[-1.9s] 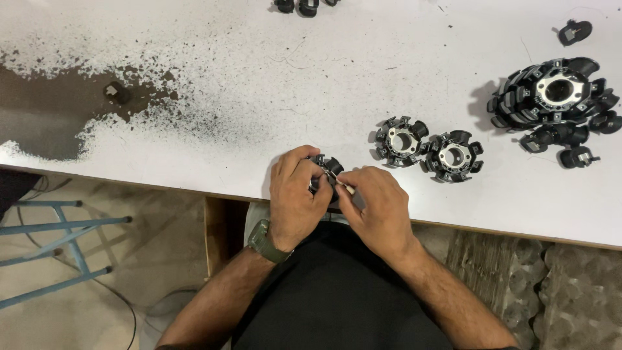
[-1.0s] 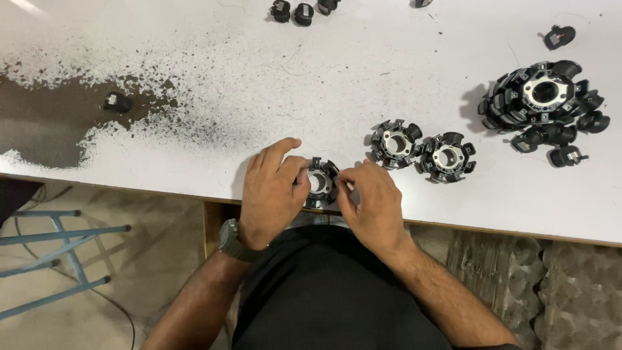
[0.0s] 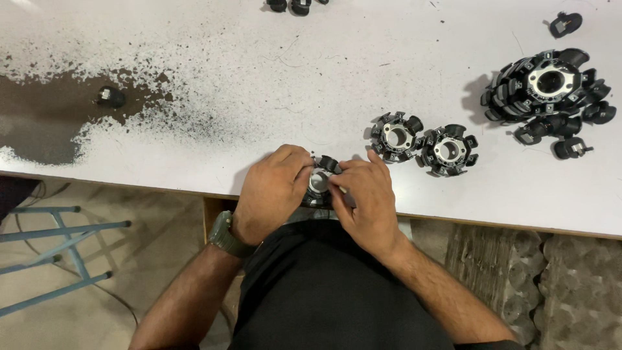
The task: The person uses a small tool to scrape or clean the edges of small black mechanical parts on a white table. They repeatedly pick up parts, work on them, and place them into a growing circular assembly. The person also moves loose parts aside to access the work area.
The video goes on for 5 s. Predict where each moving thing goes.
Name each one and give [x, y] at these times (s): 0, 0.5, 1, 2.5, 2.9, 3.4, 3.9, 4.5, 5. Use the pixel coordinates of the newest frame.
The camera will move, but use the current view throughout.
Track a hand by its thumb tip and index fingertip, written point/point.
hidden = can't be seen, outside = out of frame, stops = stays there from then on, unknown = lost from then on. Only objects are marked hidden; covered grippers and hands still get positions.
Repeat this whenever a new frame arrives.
black stator ring with silver hub: [320, 182] [322, 182] [322, 183] [327, 181] [381, 145] [468, 139] [507, 137] [514, 132] [514, 132]
black stator ring with silver hub: [396, 137] [396, 137] [396, 137] [396, 137] [396, 137] [456, 151] [499, 148] [498, 138] [498, 138]
small blade with taped handle: [339, 185] [337, 185] [337, 186] [352, 186] [422, 190] [485, 179] [501, 188] [502, 181] [518, 204]
small black coil bobbin: [111, 96] [111, 96] [111, 96] [111, 96] [111, 96] [111, 96] [111, 96] [111, 96] [198, 112]
left hand: [308, 168]/[308, 163] [311, 173]/[309, 169] [312, 174]/[308, 169] [317, 181]/[301, 149] [393, 177]/[385, 115] [462, 182]/[474, 112] [504, 175]/[520, 109] [300, 163]/[283, 127] [221, 115]/[203, 84]
right hand: [333, 189]/[334, 181] [334, 189]/[333, 181] [333, 189]/[333, 179] [345, 189]/[349, 180] [422, 197]/[430, 192] [485, 184]/[495, 179] [489, 182]/[505, 175] [493, 190]/[527, 183] [509, 205]/[525, 210]

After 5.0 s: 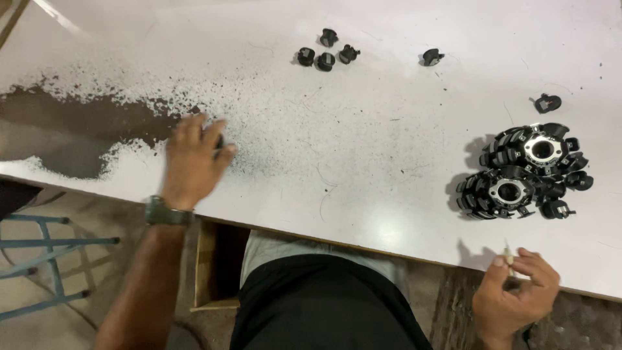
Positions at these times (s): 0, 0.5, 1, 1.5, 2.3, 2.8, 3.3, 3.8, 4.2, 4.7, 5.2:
small blade with taped handle: [508, 257] [413, 232] [412, 230] [361, 216] [368, 215] [373, 249] [364, 248] [359, 248] [360, 249] [360, 241] [381, 219]
small black coil bobbin: [218, 142] [345, 198] [346, 199] [346, 232] [352, 227] stops
left hand: [237, 146]/[225, 117] [329, 203]/[313, 162] [354, 208]/[343, 189] [351, 242]/[354, 222] [336, 256]/[338, 248] [360, 255]/[354, 238] [343, 240]/[344, 233] [345, 244]/[347, 238] [341, 240]/[342, 234] [341, 240]/[342, 235] [345, 240]/[336, 217]
right hand: [500, 257]/[515, 263] [409, 238]/[420, 232] [408, 239]/[411, 232] [348, 250]/[357, 219] [348, 238]/[362, 222] [369, 255]/[379, 245] [359, 250]/[365, 241] [355, 250]/[360, 242] [355, 251]/[361, 246] [354, 253]/[356, 247] [368, 240]/[373, 223]

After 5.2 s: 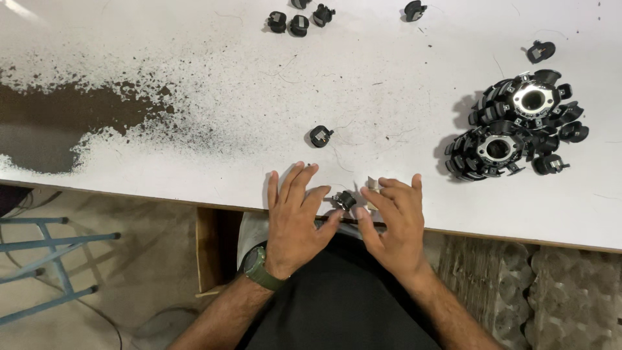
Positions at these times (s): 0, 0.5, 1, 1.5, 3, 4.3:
small blade with taped handle: [372, 190] [358, 191] [353, 192] [370, 195] [367, 187] [352, 223]
small black coil bobbin: [345, 200] [344, 203] [343, 208] [343, 206] [439, 137] [439, 137]
small black coil bobbin: [320, 136] [320, 136] [320, 136] [320, 136] [340, 184] [341, 201]
left hand: [337, 214]/[326, 191] [330, 212]/[330, 205] [334, 210]/[332, 203] [330, 214]/[322, 212] [349, 197]/[341, 173] [329, 216]/[330, 210]
right hand: [361, 212]/[364, 194] [344, 217]/[351, 197] [340, 222]/[346, 202] [351, 219]/[354, 202] [351, 217]/[359, 196] [346, 225]/[350, 215]

